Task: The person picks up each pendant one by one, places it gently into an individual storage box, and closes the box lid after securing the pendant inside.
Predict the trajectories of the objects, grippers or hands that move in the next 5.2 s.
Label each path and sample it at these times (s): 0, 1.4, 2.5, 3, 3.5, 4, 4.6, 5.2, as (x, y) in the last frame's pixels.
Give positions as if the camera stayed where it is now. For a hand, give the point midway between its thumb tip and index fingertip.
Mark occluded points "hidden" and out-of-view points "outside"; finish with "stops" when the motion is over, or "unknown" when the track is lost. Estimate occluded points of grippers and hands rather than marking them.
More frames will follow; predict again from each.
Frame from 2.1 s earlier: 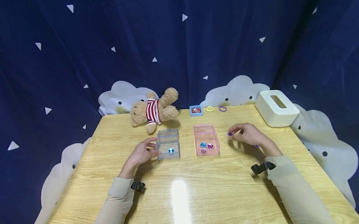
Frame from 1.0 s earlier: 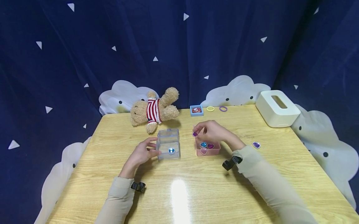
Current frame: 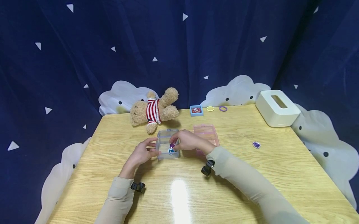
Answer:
right hand: (173, 146) (176, 142) (212, 133) (225, 132) (242, 133) (254, 141) (255, 145) (254, 144)

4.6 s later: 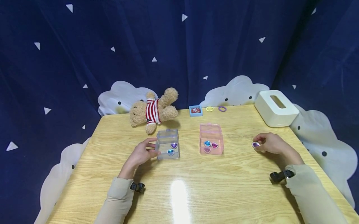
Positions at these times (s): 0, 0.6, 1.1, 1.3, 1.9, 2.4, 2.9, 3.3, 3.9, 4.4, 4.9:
teardrop purple gem pendant: (256, 144) (253, 143) (246, 137) (242, 134) (220, 132) (198, 134) (182, 138) (173, 143) (170, 147) (166, 151) (163, 153)
right hand: (255, 145) (253, 144) (247, 138) (243, 135) (222, 134) (200, 136) (183, 140) (175, 144) (172, 149) (171, 149) (173, 143)

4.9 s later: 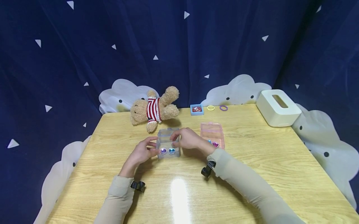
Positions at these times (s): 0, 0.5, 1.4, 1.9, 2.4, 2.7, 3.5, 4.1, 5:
right hand: (173, 142) (178, 133) (179, 131) (179, 132) (179, 132) (180, 132) (181, 128) (178, 133) (178, 138)

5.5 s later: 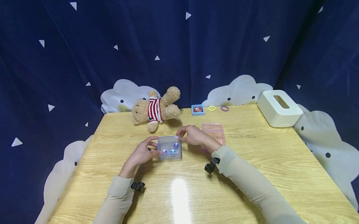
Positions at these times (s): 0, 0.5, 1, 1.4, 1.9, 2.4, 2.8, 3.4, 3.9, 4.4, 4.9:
left hand: (162, 145) (161, 142) (174, 136) (194, 137) (204, 140) stops
right hand: (179, 138) (188, 130) (207, 124) (217, 123) (224, 125) (225, 128) (223, 127) (224, 124) (225, 123) (226, 126) (225, 131)

